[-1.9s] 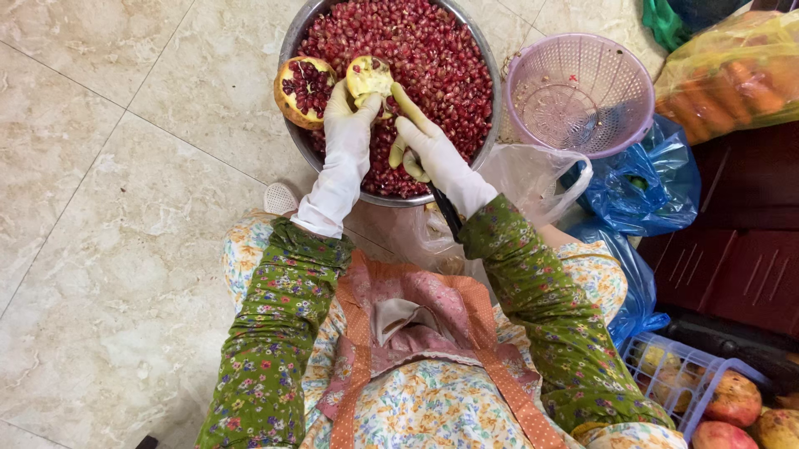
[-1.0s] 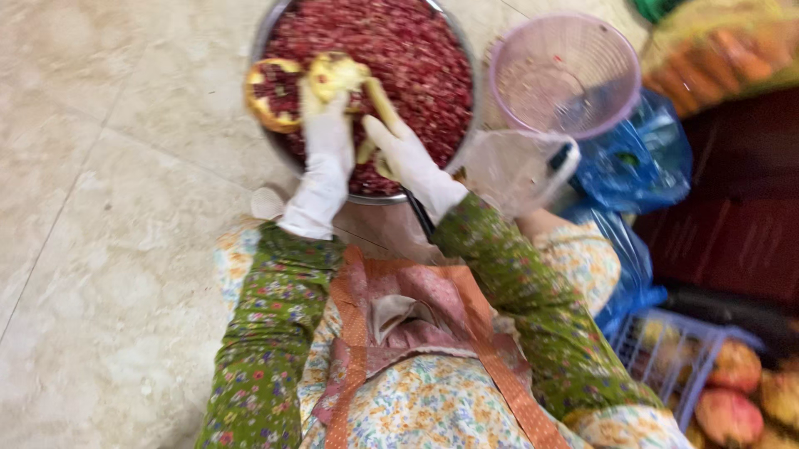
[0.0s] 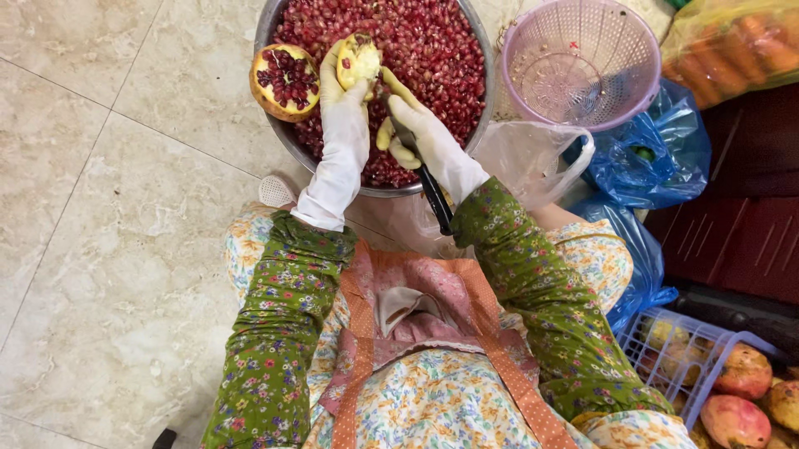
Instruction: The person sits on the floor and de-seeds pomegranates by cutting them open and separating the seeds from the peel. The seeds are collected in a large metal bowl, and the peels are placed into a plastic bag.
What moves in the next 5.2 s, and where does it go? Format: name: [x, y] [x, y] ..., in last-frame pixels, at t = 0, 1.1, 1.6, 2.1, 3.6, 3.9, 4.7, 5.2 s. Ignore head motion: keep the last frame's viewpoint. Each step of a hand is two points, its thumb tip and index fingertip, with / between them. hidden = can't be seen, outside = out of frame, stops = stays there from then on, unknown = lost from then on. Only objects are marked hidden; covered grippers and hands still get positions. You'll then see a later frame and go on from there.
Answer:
pale yellow pomegranate cap: [358, 62] [356, 88] [439, 196] hidden hidden hidden hidden hidden
cut-open pomegranate: [285, 81] [285, 81] [285, 81] [285, 81] [363, 77] [367, 81] [361, 61] [364, 67]
black-handled knife: [422, 175] [482, 197] [501, 209] [487, 216] [446, 182] [463, 201] [460, 198] [402, 122]
left hand: [364, 85]/[343, 46] [360, 106]/[341, 71] [435, 196]/[437, 180] [343, 133]/[337, 117] [355, 55]/[351, 42] [379, 67]/[358, 39] [338, 42]/[343, 36] [343, 47]/[344, 35]
right hand: [395, 99]/[387, 69] [425, 122]/[422, 74] [499, 142]/[487, 142] [483, 172]/[474, 165] [416, 117]/[407, 85] [407, 124]/[404, 89] [413, 131]/[413, 88] [398, 126]/[407, 68]

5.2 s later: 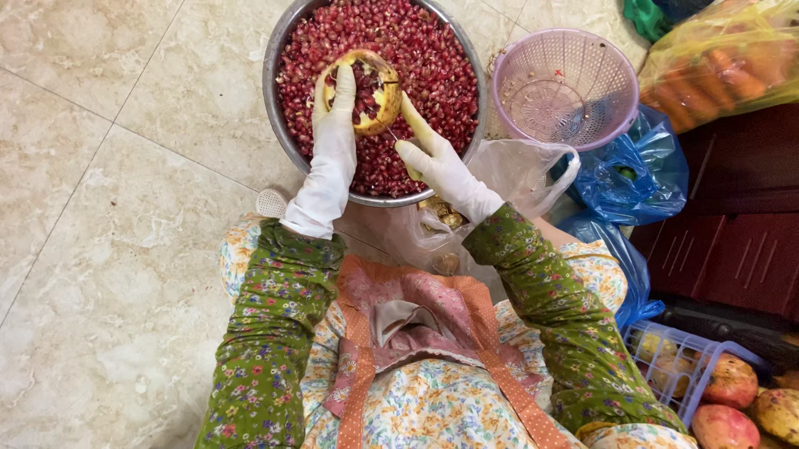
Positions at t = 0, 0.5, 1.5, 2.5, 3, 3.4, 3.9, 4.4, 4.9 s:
cut-open pomegranate: [365, 92] [370, 92] [365, 92] [364, 74] [354, 75] [368, 82] [385, 90] [374, 77] [358, 88]
black-handled knife: [399, 143] hidden hidden hidden [444, 204] [424, 186] [444, 193] [426, 182] hidden
left hand: [344, 73]/[344, 63] [337, 74]/[354, 75] [337, 73]/[365, 72] [346, 62]/[355, 54] [343, 65]/[331, 58] [368, 72]/[346, 50] [366, 63]/[381, 60] [365, 68]/[344, 47] [365, 81]/[335, 60]
right hand: [395, 147]/[404, 93] [413, 148]/[417, 98] [402, 141]/[400, 96] [398, 138]/[403, 80] [400, 137]/[396, 100] [399, 130]/[392, 101] [413, 144]/[417, 104] [407, 136]/[393, 107] [385, 129]/[375, 118]

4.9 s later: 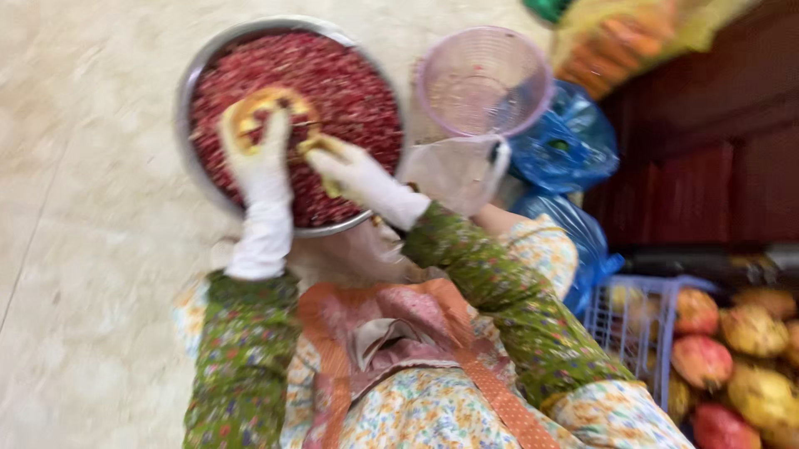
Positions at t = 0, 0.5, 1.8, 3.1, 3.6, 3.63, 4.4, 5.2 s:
cut-open pomegranate: [275, 122] [274, 145] [307, 145] [235, 149] [208, 172] [208, 170] [233, 166] [363, 240]
black-handled knife: hidden hidden [364, 189] [460, 122] [486, 145] [488, 146] [541, 174] [529, 227]
pink plastic colander: [484, 84] [484, 84] [484, 84] [484, 84] [457, 76] [457, 76] [496, 94] [481, 170]
left hand: [281, 113]/[247, 99] [237, 121]/[277, 120] [273, 120]/[293, 114] [213, 137]/[208, 107] [156, 159]/[189, 142] [161, 157]/[188, 143] [260, 185]/[196, 146] [337, 215]/[365, 223]
right hand: [312, 156]/[302, 146] [315, 173]/[308, 138] [316, 116]/[312, 124] [450, 131]/[460, 114] [471, 143]/[486, 155] [471, 141]/[484, 157] [560, 110]/[567, 113] [504, 212]/[524, 196]

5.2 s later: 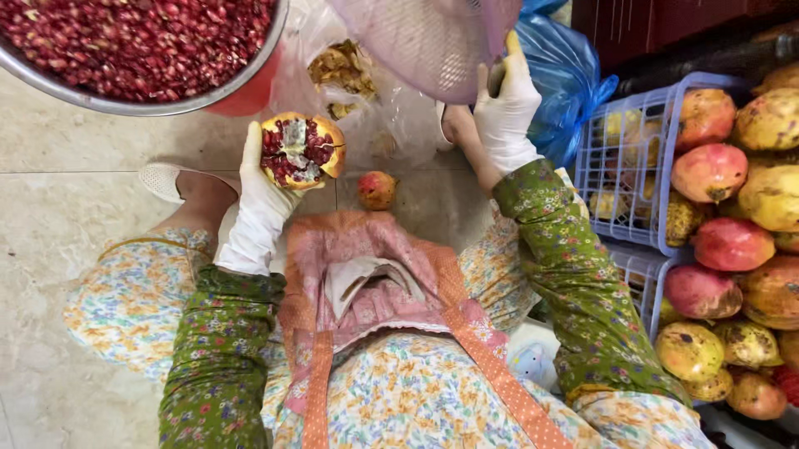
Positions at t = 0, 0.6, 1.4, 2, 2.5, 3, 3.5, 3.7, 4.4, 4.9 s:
cut-open pomegranate: [300, 150] [301, 158] [297, 193] [278, 199] [295, 209] [293, 210] [300, 214] [292, 204] [266, 203] [248, 219]
black-handled knife: [518, 87] [502, 161] [464, 231] [373, 231] [367, 241] [361, 251] [361, 243] [358, 243] [357, 187] [415, 219]
pink plastic colander: [427, 37] [423, 103] [328, 193] [230, 206] stops
left hand: [251, 127]/[296, 124] [263, 130]/[290, 130] [261, 166]/[288, 164] [237, 192]/[258, 185] [276, 196]/[281, 191] [250, 191]/[271, 188] [263, 198]/[279, 198] [252, 194]/[270, 192] [261, 200]/[237, 197] [303, 230]/[262, 213]
right hand: [483, 72]/[510, 42] [497, 63]/[514, 64] [415, 186]/[419, 181] [329, 184]/[332, 179] [290, 198]/[297, 184] [302, 192]/[302, 202] [301, 186]/[304, 191] [295, 197]/[313, 184] [375, 152]/[357, 168] [401, 180]/[398, 189]

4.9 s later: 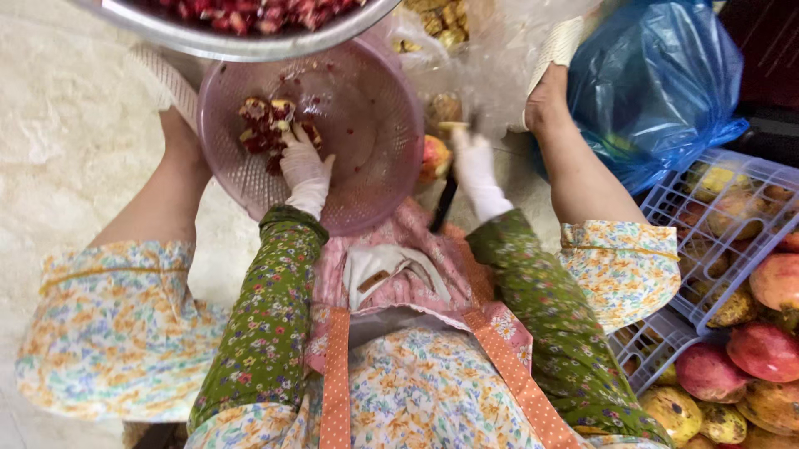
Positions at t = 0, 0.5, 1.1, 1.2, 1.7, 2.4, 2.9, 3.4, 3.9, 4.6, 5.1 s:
cut-open pomegranate: [275, 127] [322, 112] [349, 135] [358, 136] [353, 134] [350, 130] [343, 138] [328, 138] [327, 140] [334, 140] [329, 128]
black-handled knife: [454, 177] [413, 131] [376, 127] [349, 164] [356, 161] [356, 169] [371, 163] [358, 146] [351, 158] [351, 174] [364, 154]
left hand: [332, 154]/[292, 124] [310, 133]/[304, 111] [319, 127]/[340, 119] [328, 130]/[346, 121] [345, 140]/[344, 133] [332, 138]/[346, 130] [338, 134]/[343, 129] [324, 146]/[331, 138] [324, 143]/[334, 136] [320, 140]/[330, 134] [339, 129]/[339, 127]
right hand: [454, 132]/[445, 138] [431, 131]/[415, 117] [374, 182]/[378, 158] [370, 181]/[367, 177] [369, 179]/[368, 187] [371, 187]/[366, 193] [380, 180]/[375, 184] [366, 183]/[362, 184] [363, 191]/[360, 190] [363, 192]/[360, 190] [377, 177]/[372, 179]

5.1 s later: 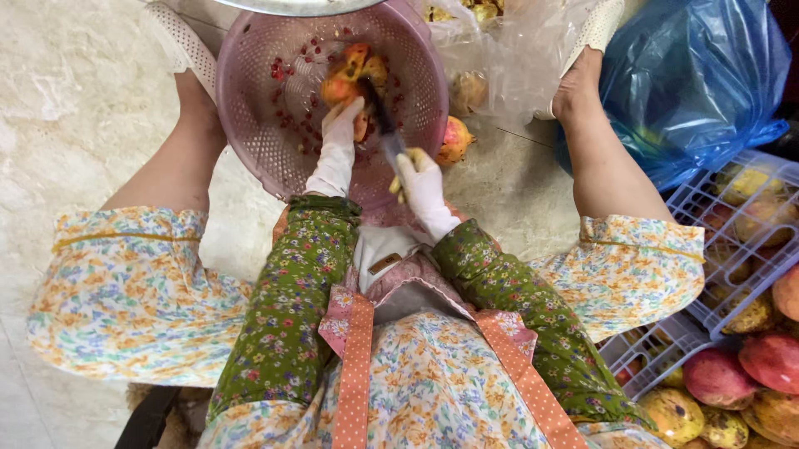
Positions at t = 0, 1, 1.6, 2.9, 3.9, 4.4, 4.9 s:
cut-open pomegranate: [348, 97] [340, 97] [348, 99] [466, 12] hidden hidden hidden
pomegranate half with orange rind: [363, 64] [363, 64] [363, 64] [363, 64] [340, 98] [340, 94] [343, 91]
black-handled knife: [387, 130] [376, 122] [373, 147] [406, 150] [365, 160] [369, 141] [371, 140]
left hand: [360, 99]/[358, 97] [339, 112]/[352, 107] [339, 114]/[349, 104] [450, 15]/[448, 10] [327, 110]/[345, 107] [346, 112]/[351, 107] [340, 117]/[350, 107]
right hand: [399, 155]/[393, 157] [382, 173]/[375, 175] [385, 164]/[379, 169] [415, 160]/[408, 164] [383, 177]/[380, 177] [382, 174]/[377, 176] [385, 169]/[379, 174]

